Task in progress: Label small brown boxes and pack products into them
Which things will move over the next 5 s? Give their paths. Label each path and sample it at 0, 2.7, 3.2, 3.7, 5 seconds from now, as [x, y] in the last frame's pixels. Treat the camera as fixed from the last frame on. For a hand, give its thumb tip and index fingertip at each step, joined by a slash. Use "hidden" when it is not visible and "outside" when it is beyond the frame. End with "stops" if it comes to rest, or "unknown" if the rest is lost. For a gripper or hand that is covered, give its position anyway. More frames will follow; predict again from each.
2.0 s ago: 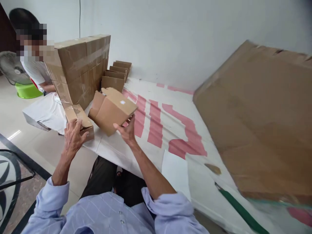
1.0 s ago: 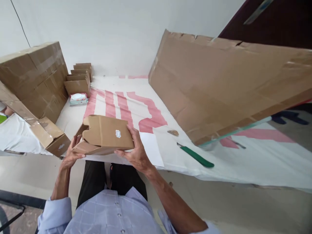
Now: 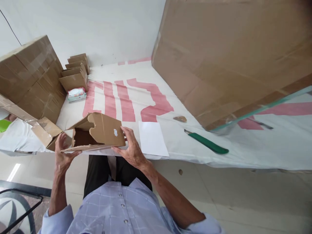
small brown cardboard box: [95, 133] hidden hidden [98, 148] [96, 148]
small white label sticker: [116, 133] [102, 145] [102, 146] [104, 146] [101, 147]
right hand: [113, 146]/[119, 126] [111, 141]/[111, 148] [111, 142]/[112, 146] [111, 142]/[111, 148] [111, 142]/[110, 145]

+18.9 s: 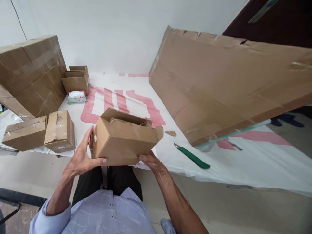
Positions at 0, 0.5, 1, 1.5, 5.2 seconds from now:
small brown cardboard box: [124, 138] [110, 144] [110, 156] [107, 157] [72, 99]
small brown taped box: [59, 131] [59, 131] [59, 131] [59, 131] [93, 139]
green utility knife: [193, 157] [193, 157] [193, 157] [193, 157] [187, 154]
left hand: [107, 159]/[93, 125] [91, 154]/[90, 142] [94, 166]/[94, 153] [91, 166]/[100, 145] [80, 153]/[72, 140]
right hand: [137, 156]/[134, 144] [121, 157]/[124, 134] [122, 160]/[125, 135] [120, 160]/[123, 133] [171, 147]/[171, 147]

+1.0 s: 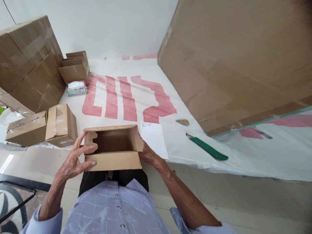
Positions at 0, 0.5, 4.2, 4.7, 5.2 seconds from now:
small brown cardboard box: [113, 149] [110, 150] [70, 91] stops
small brown taped box: [61, 125] [61, 125] [93, 134] [113, 137] [109, 138]
green utility knife: [207, 148] [207, 148] [199, 145] [143, 129] [108, 132]
left hand: [95, 162]/[96, 148] [93, 161]/[101, 140] [81, 149]/[72, 136] [99, 151]/[94, 135] [101, 152]/[95, 134]
right hand: [125, 154]/[128, 127] [123, 155]/[126, 125] [181, 137]/[180, 137] [141, 125]/[140, 127] [112, 133]/[115, 133]

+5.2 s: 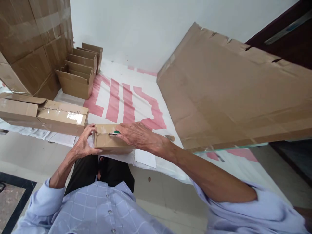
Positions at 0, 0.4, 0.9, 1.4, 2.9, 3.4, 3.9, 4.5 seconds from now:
small brown taped box: [113, 138] [115, 138] [119, 136] [119, 134] hidden [105, 140] [105, 141] [109, 149]
green utility knife: [119, 133] [129, 133] [166, 150] [176, 157] stops
small white label sticker: hidden hidden hidden hidden [141, 144] [139, 146] [139, 148] [137, 154]
left hand: [100, 151]/[97, 132] [100, 151]/[98, 133] [101, 151]/[102, 124] [99, 149]/[98, 120] unknown
right hand: [118, 134]/[120, 135] [127, 134]/[128, 137] [162, 150]/[162, 150] [134, 142]/[133, 130] [143, 147]/[142, 144] [142, 144]/[139, 143] [141, 145]/[139, 147] [138, 150]/[137, 153]

